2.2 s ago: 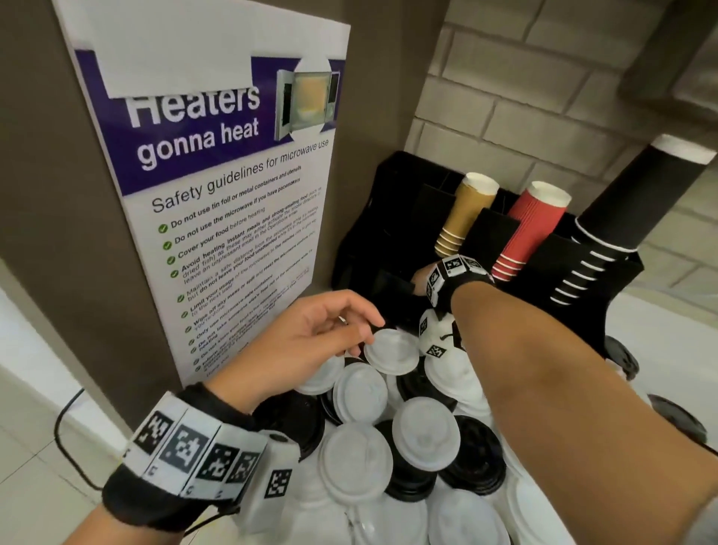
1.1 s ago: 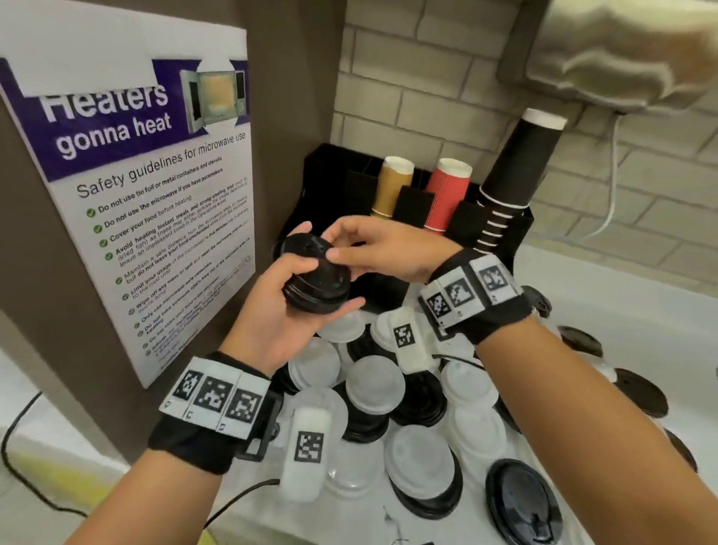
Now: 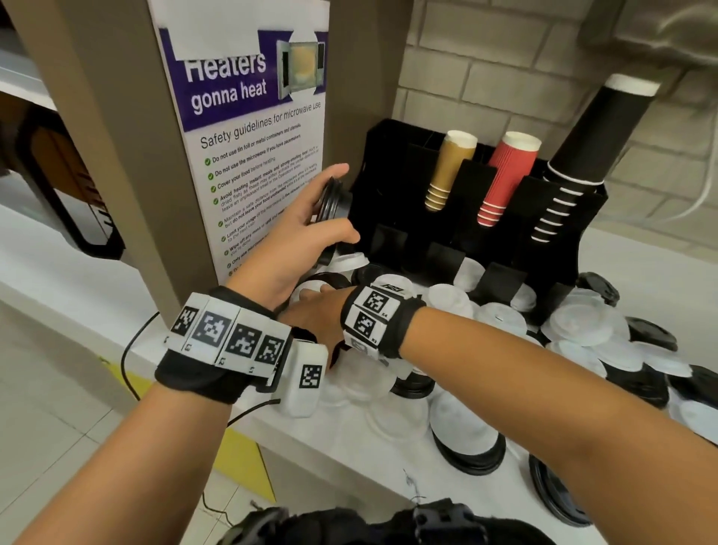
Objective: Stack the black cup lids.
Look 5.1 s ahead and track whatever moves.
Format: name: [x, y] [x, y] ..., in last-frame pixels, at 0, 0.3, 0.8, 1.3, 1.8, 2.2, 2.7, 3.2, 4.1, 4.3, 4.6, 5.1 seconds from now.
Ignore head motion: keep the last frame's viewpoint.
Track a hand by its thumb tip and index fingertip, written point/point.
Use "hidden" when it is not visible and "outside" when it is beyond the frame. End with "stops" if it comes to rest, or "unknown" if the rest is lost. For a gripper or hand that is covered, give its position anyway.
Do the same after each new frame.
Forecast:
stack of black cup lids: [331, 211] [332, 209] [355, 250] [349, 248] [334, 209] [331, 210] [333, 208] [347, 246] [369, 256] [359, 249] [344, 235] [332, 230]
black cup lid: [321, 304] [320, 300] [370, 248] hidden hidden hidden hidden hidden hidden hidden hidden hidden
black cup lid: hidden hidden hidden hidden hidden [316, 290] [335, 277] [375, 235] hidden hidden hidden hidden
left hand: [356, 236]/[357, 165] [361, 214]/[346, 150] [365, 209]/[354, 193] [369, 217]/[358, 196] [353, 194]/[351, 161] [348, 195]/[343, 165] [352, 191]/[345, 156] [361, 215]/[344, 188] [374, 215]/[372, 200] [381, 226]/[365, 201] [361, 217]/[343, 192] [352, 213]/[335, 189]
right hand: [318, 369]/[280, 332] [313, 308]/[294, 282] [370, 257]/[366, 214] [357, 257]/[353, 213] [344, 276]/[337, 278] [323, 306]/[319, 271] [313, 276]/[309, 253] [377, 226]/[368, 205] [375, 258]/[373, 215] [369, 247]/[365, 212] [345, 333]/[357, 290] [337, 299]/[338, 248]

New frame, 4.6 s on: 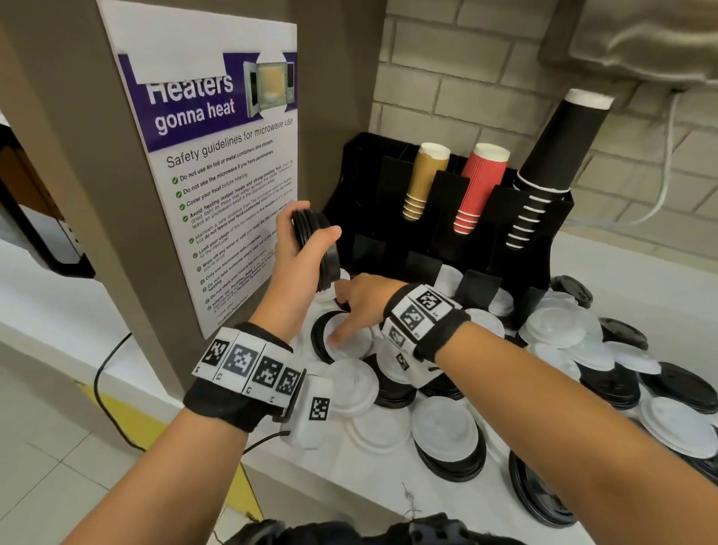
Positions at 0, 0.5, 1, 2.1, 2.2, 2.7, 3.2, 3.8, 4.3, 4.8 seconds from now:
stack of black cup lids: [317, 247] [306, 243] [310, 247] [364, 272] [362, 273] [335, 262] [336, 259] [362, 273] [374, 279] [365, 279]
black cup lid: [321, 336] [321, 336] [331, 327] [384, 273] hidden hidden hidden hidden hidden hidden
white cup lid: [398, 362] [398, 362] [398, 362] [398, 362] [398, 362] [381, 310] [361, 310] hidden hidden hidden
black cup lid: [393, 389] [393, 389] [393, 389] [393, 389] [393, 389] [393, 389] [389, 371] [394, 266] [391, 280] hidden
black cup lid: [444, 385] [444, 385] [444, 385] [444, 385] [444, 385] [444, 385] [444, 385] [444, 385] [444, 385] [445, 370]
left hand: [334, 230]/[317, 205] [324, 226]/[308, 203] [328, 227]/[314, 204] [381, 239]/[370, 218] [387, 258]/[370, 225] [358, 248]/[341, 219] [361, 246]/[345, 215] [371, 246]/[369, 231] [386, 242]/[381, 236] [380, 260]/[368, 244]
right hand: [325, 344]/[337, 300] [316, 311]/[317, 259] [328, 343]/[326, 296] [375, 293]/[377, 240] [373, 297]/[374, 239] [390, 341]/[366, 289] [397, 388]/[365, 349] [393, 283]/[393, 235] [387, 303]/[386, 245] [421, 372]/[445, 340]

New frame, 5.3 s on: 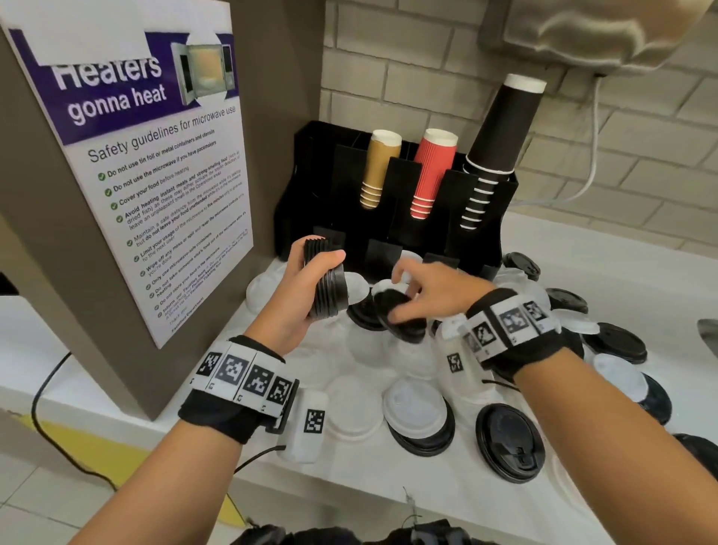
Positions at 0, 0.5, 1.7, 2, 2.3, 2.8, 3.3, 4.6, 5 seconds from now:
stack of black cup lids: [325, 278] [336, 276] [301, 263] [301, 265] [307, 269] [331, 272] [315, 264] [288, 226] [292, 234]
black cup lid: [399, 315] [358, 275] hidden hidden hidden hidden hidden hidden hidden
black cup lid: [366, 314] [366, 314] [370, 311] [370, 294] [378, 275] [355, 269] hidden hidden hidden
black cup lid: hidden hidden hidden hidden hidden hidden hidden [309, 294] [342, 262]
left hand: [338, 252]/[333, 241] [344, 245]/[348, 240] [314, 246]/[302, 225] [316, 246]/[301, 226] [320, 248]/[308, 230] [336, 249]/[334, 233] [336, 245]/[321, 223] [304, 209]/[283, 188] [308, 215]/[289, 197]
right hand: [386, 318]/[393, 286] [360, 289]/[352, 239] [366, 316]/[369, 276] [361, 310]/[362, 267] [377, 300]/[367, 248] [359, 286]/[350, 240] [338, 267]/[328, 227] [295, 297]/[311, 268] [325, 245]/[338, 243]

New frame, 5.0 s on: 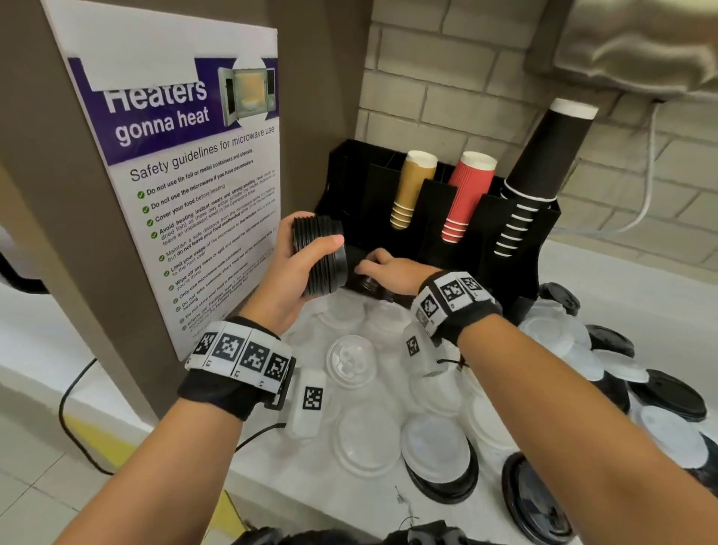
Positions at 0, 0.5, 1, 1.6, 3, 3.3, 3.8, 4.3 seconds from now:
stack of black cup lids: [320, 255] [392, 311] [423, 331] [372, 301] [445, 352] [461, 355] [476, 353] [473, 342]
black cup lid: [368, 283] [425, 311] [450, 335] hidden hidden hidden hidden hidden
black cup lid: [442, 483] [442, 483] [442, 483] [442, 483] [484, 367] [502, 369] hidden hidden
left hand: [337, 237]/[320, 217] [415, 308]/[409, 273] [443, 326]/[434, 286] [391, 299]/[374, 261] [468, 352]/[463, 312] [481, 353]/[473, 313] [500, 355]/[486, 318] [496, 342]/[478, 311]
right hand: [352, 266]/[365, 263] [428, 319]/[424, 272] [444, 352]/[454, 296] [435, 486]/[408, 407] [462, 384]/[478, 321] [474, 387]/[497, 324] [511, 407]/[524, 344] [534, 525]/[527, 449]

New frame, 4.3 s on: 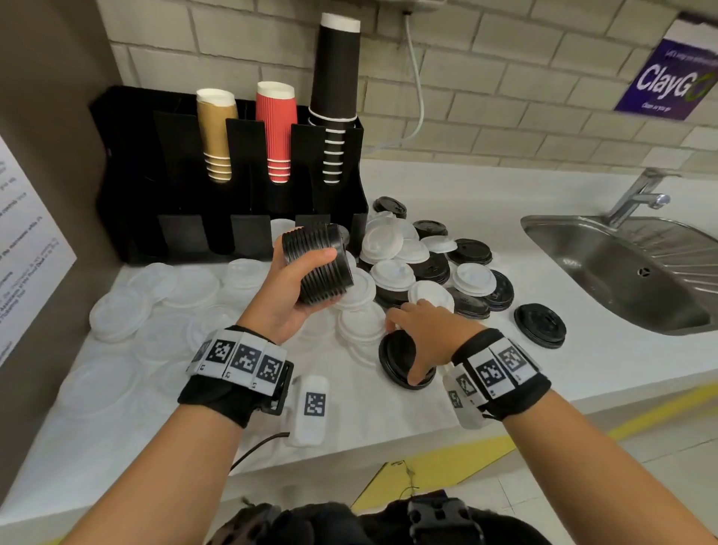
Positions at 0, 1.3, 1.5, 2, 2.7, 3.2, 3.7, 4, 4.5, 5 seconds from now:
stack of black cup lids: [317, 263] [309, 254] [288, 250] [227, 242] [233, 247] [246, 248] [284, 260] [314, 279] [330, 277] [331, 278]
black cup lid: [405, 358] [323, 233] [286, 220] hidden hidden hidden hidden hidden hidden hidden
white cup lid: hidden hidden hidden [328, 270] [291, 254] hidden hidden hidden hidden hidden
black cup lid: hidden hidden hidden [338, 278] [338, 278] [338, 276] [316, 214] [319, 241] [344, 243] [350, 243]
left hand: [332, 255]/[316, 235] [293, 223]/[309, 221] [284, 226]/[269, 224] [207, 214]/[227, 211] [212, 222]/[223, 220] [220, 223]/[241, 217] [263, 236]/[279, 231] [300, 250]/[306, 236] [301, 253]/[322, 243] [305, 254]/[321, 240]
right hand: [407, 381]/[389, 331] [318, 250]/[332, 213] [294, 244]/[299, 215] [325, 298]/[307, 254] [296, 253]/[305, 226] [333, 290]/[335, 260] [330, 226]/[321, 211] [328, 256]/[323, 234] [332, 271]/[331, 243] [339, 268]/[332, 241]

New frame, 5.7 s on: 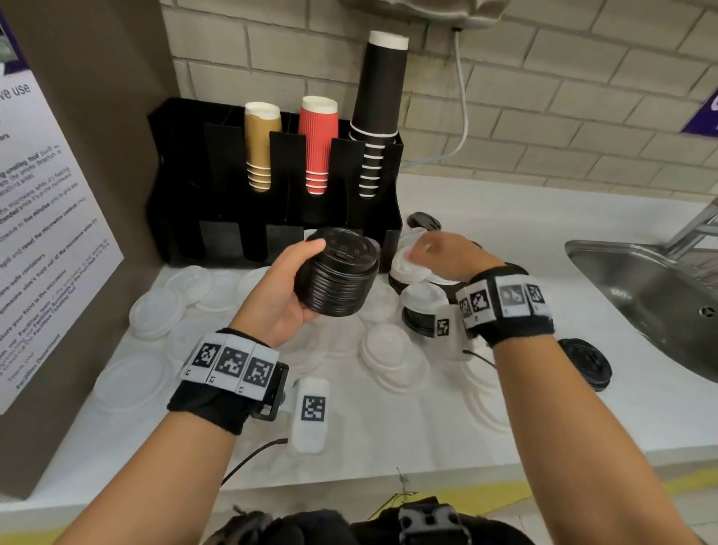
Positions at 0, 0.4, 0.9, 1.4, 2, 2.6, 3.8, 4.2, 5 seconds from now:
stack of black cup lids: [338, 273] [319, 268] [331, 277] [347, 294] [359, 293] [332, 263] [329, 263] [326, 263] [324, 290]
white cup lid: [411, 264] [406, 278] [404, 275] hidden hidden hidden hidden hidden hidden
black cup lid: [420, 321] [420, 321] [419, 311] [391, 256] [373, 270] hidden hidden hidden hidden
black cup lid: hidden hidden hidden hidden hidden [447, 298] [456, 296] [443, 292] [344, 252]
left hand: [323, 242]/[329, 243] [298, 238]/[313, 236] [308, 245]/[331, 248] [329, 263]/[348, 262] [337, 254]/[357, 258] [314, 236]/[326, 234] [314, 236]/[327, 234] [312, 236]/[324, 233] [304, 257]/[318, 248]
right hand: [402, 254]/[406, 253] [389, 290]/[407, 255] [408, 318]/[415, 284] [393, 255]/[381, 226] [368, 277]/[357, 243] [430, 258]/[426, 250] [440, 293]/[455, 273] [433, 312]/[446, 272] [345, 251]/[340, 221]

